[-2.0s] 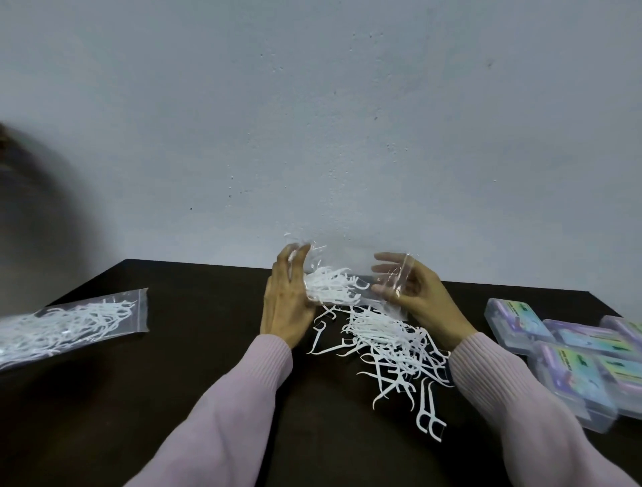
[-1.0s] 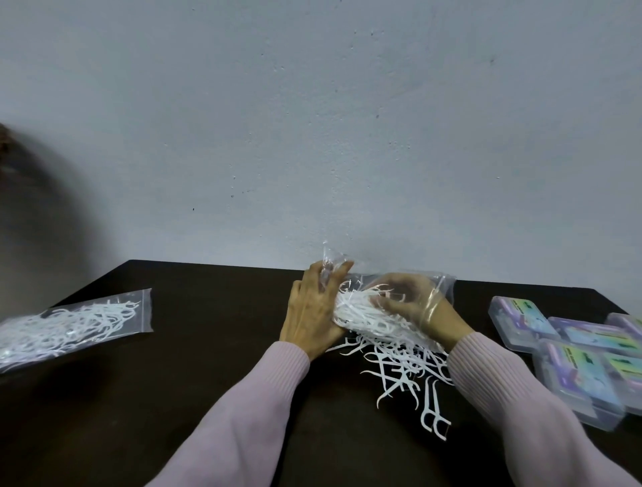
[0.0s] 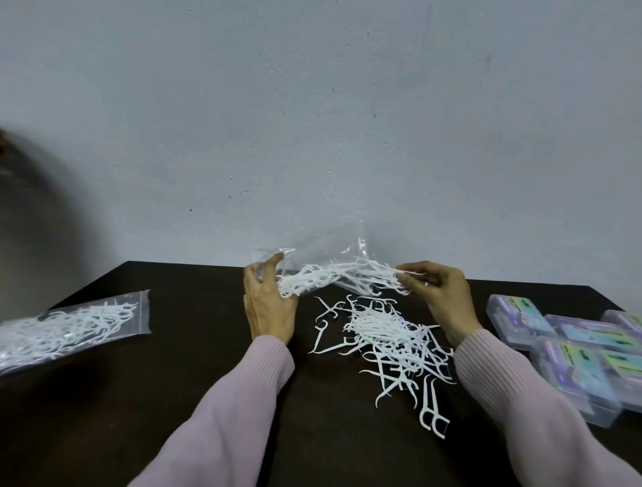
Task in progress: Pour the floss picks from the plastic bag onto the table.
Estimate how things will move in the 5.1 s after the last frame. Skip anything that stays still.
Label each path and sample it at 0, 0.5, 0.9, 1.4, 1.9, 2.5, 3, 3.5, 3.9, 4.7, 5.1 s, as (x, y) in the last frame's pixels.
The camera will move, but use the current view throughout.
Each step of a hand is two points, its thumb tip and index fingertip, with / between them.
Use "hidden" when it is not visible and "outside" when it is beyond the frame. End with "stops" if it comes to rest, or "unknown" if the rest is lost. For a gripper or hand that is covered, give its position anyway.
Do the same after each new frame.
clear plastic zip bag: (317, 263) (303, 256) (327, 264) (357, 287) (327, 274) (316, 261) (352, 276) (357, 280) (364, 286) (358, 283) (334, 269)
left hand: (290, 292)/(282, 253) (279, 286)/(265, 256) (304, 292)/(293, 251) (307, 304)/(315, 253) (283, 302)/(285, 251) (289, 289)/(274, 251) (322, 298)/(306, 248) (339, 308)/(307, 238) (354, 313)/(313, 239) (347, 312)/(306, 236) (325, 297)/(281, 237)
right hand: (395, 275)/(396, 265) (396, 315)/(391, 308) (385, 272)/(374, 271) (372, 322)/(384, 318) (386, 298)/(387, 304) (384, 296)/(380, 289) (378, 283)/(380, 278) (371, 295)/(363, 281) (360, 321)/(352, 294) (367, 297)/(366, 286) (376, 281)/(375, 266)

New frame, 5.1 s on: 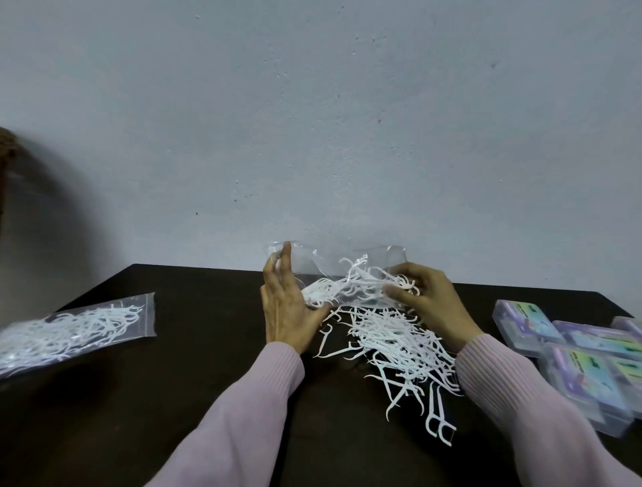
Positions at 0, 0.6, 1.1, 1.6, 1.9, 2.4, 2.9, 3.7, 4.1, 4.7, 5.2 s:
clear plastic zip bag: (339, 273) (296, 256) (313, 256) (369, 285) (377, 289) (369, 281) (377, 293) (375, 279) (385, 289) (366, 270) (360, 271)
left hand: (330, 301)/(286, 241) (301, 282)/(241, 249) (321, 285)/(258, 244) (369, 314)/(327, 242) (307, 298)/(328, 238) (318, 271)/(319, 260) (325, 267)/(327, 262) (307, 256)/(311, 253) (330, 269)/(330, 261) (315, 252)/(317, 243) (313, 251)/(315, 245)
right hand: (381, 285)/(380, 270) (404, 303)/(400, 291) (395, 293)/(388, 287) (366, 305)/(363, 281) (371, 328)/(367, 264) (371, 321)/(370, 269) (372, 322)/(368, 299) (376, 290)/(373, 278) (379, 296)/(377, 279) (368, 314)/(368, 290) (372, 317)/(364, 301)

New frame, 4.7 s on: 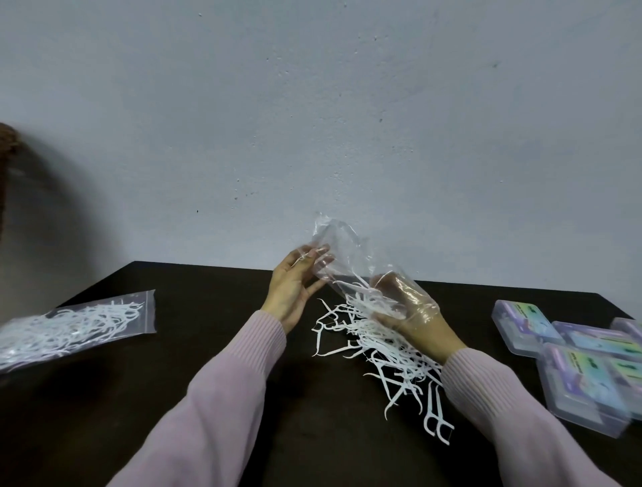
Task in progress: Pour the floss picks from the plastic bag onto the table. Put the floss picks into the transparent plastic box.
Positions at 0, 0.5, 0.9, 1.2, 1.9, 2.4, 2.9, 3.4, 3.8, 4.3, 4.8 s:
clear plastic zip bag: (366, 269) (360, 270) (342, 264) (322, 251) (343, 248) (337, 244) (354, 248) (348, 281) (304, 287) (246, 303) (225, 316)
left hand: (315, 251)/(317, 242) (313, 250)/(316, 244) (291, 242)/(291, 239) (274, 232)/(275, 229) (290, 232)/(294, 228) (284, 238)/(287, 236) (309, 258)/(298, 247) (293, 274)/(304, 260) (249, 289)/(264, 260) (190, 307)/(204, 266) (182, 304)/(191, 281)
right hand: (368, 313)/(368, 289) (372, 316)/(364, 300) (378, 313)/(373, 302) (386, 319)/(383, 300) (379, 303)/(377, 292) (368, 312)/(377, 293) (405, 265)/(426, 274) (398, 292)/(388, 257) (366, 274)/(364, 247) (317, 290)/(315, 260) (281, 309)/(290, 278)

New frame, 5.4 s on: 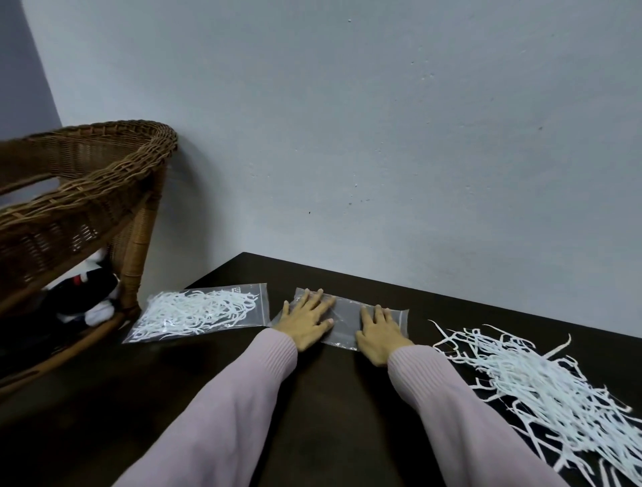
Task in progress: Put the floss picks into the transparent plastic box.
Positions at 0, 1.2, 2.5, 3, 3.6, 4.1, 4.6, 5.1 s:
clear plastic zip bag: (343, 320) (318, 283) (332, 291) stops
pile of white floss picks: (542, 390) (542, 390) (521, 385) (524, 392) (512, 374) (497, 368) stops
transparent plastic box with pastel label: outside outside outside outside outside (625, 380) (603, 374) (608, 374)
left hand: (332, 317)/(333, 291) (359, 297)/(363, 279) (495, 360)/(496, 343) (551, 361)/(548, 347) outside/(619, 398) (591, 419)/(600, 400) (585, 409)/(589, 400) (604, 433)/(590, 404)
right hand: (358, 325)/(365, 301) (380, 292)/(372, 284) (511, 369)/(514, 342) (597, 375)/(602, 363) outside (621, 395)/outside (613, 389)/outside (607, 388)/outside

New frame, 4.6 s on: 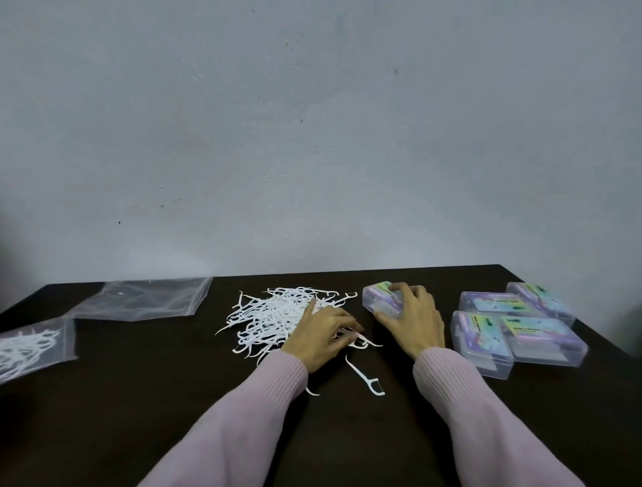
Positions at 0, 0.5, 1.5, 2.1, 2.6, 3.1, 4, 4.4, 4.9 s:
transparent plastic box with pastel label: (387, 300) (386, 299) (373, 295) (378, 295) (384, 310) stops
small bunch of white floss picks: hidden hidden hidden hidden hidden hidden hidden (264, 302) (279, 265)
small bunch of white floss picks: hidden hidden hidden hidden hidden hidden hidden (307, 292) (329, 270)
left hand: (358, 329)/(365, 322) (367, 341)/(365, 324) (353, 305)/(354, 286) (328, 283)/(330, 267) (319, 290)/(327, 273) (295, 311)/(304, 297) (269, 319)/(271, 306) (267, 303)/(268, 293) (283, 270)/(279, 261)
right hand: (376, 308)/(393, 283) (372, 309)/(394, 280) (354, 311)/(375, 267) (369, 300)/(386, 258) (388, 307)/(407, 284) (359, 310)/(358, 296) (298, 311)/(295, 305) (306, 295)/(305, 289) (328, 269)/(329, 259)

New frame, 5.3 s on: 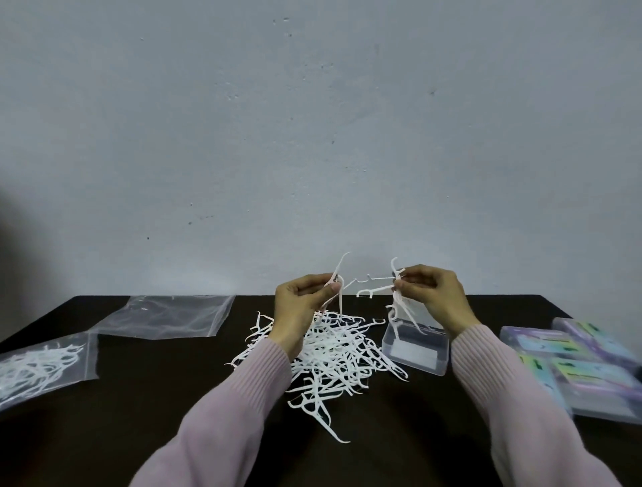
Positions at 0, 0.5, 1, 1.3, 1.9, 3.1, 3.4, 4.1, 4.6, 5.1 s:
pile of white floss picks: (326, 353) (326, 353) (326, 353) (326, 353) (326, 353) (326, 353) (326, 353) (310, 361) (305, 361) (304, 358)
small bunch of white floss picks: (337, 279) (350, 281) (355, 283) (360, 283) (416, 314) (422, 350) stops
small bunch of white floss picks: (395, 292) (408, 313) (420, 301) (427, 310) (433, 307) (426, 350) stops
left hand: (341, 285)/(338, 276) (349, 289)/(347, 281) (353, 289)/(352, 281) (359, 290)/(358, 282) (422, 314)/(421, 303) (391, 321)/(398, 312) (339, 330)/(348, 321) (298, 358)/(305, 337) (290, 351)/(297, 340) (288, 326)/(287, 318)
right hand: (393, 283)/(395, 274) (406, 311)/(408, 304) (414, 303)/(414, 298) (422, 315)/(422, 302) (433, 322)/(429, 312) (406, 335)/(396, 329) (362, 353)/(349, 320) (335, 345)/(319, 325) (321, 340)/(318, 329) (329, 314)/(328, 304)

